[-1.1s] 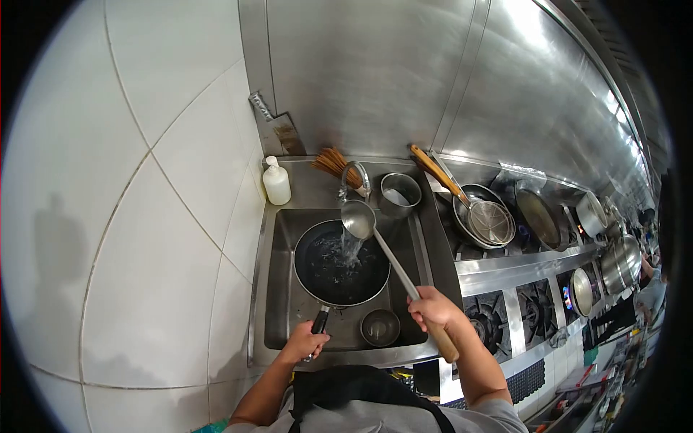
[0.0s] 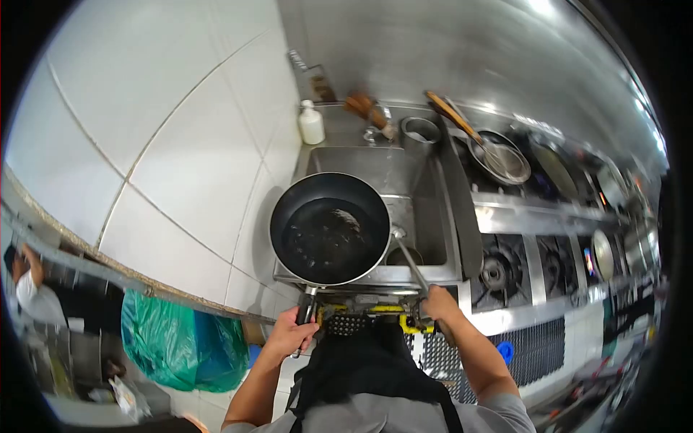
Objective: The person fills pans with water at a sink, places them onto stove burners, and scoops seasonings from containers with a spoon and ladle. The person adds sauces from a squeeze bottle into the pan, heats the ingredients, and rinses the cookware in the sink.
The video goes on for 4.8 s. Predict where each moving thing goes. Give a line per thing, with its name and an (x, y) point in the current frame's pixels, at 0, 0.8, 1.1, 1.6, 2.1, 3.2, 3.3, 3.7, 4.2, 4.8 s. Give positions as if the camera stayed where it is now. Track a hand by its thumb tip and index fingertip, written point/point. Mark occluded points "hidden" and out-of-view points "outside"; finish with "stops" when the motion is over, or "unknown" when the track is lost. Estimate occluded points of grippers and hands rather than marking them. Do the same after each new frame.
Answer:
black frying pan: (330, 231) (497, 257) (563, 284) (613, 296) (629, 281) (616, 253) (616, 252) (616, 252) (616, 252) hidden
steel ladle with wooden handle: (417, 273) (539, 431) outside (575, 415) (620, 386) (632, 335) (633, 331) (637, 318) (644, 314) hidden
left hand: (318, 324)/(310, 320) (464, 371)/(462, 366) (546, 365)/(545, 362) (607, 331)/(608, 327) (630, 313)/(629, 312) (626, 284)/(625, 284) (626, 283)/(625, 283) (617, 303)/(614, 309) (643, 312)/(642, 318) unknown
right hand: (426, 296)/(431, 291) outside outside (573, 420)/(571, 425) unknown

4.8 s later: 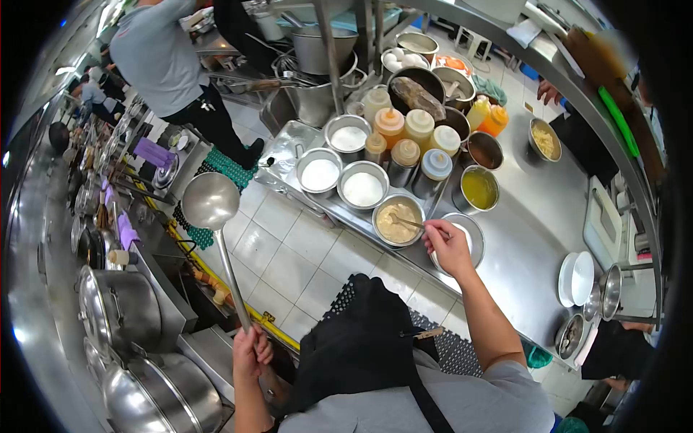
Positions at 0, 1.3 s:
steel ladle with wooden handle: (230, 275) (247, 287)
small metal spoon: (409, 223) (363, 193)
left hand: (249, 324)/(258, 330) (247, 325)/(242, 332)
right hand: (425, 233)/(424, 225) (387, 200)/(384, 198)

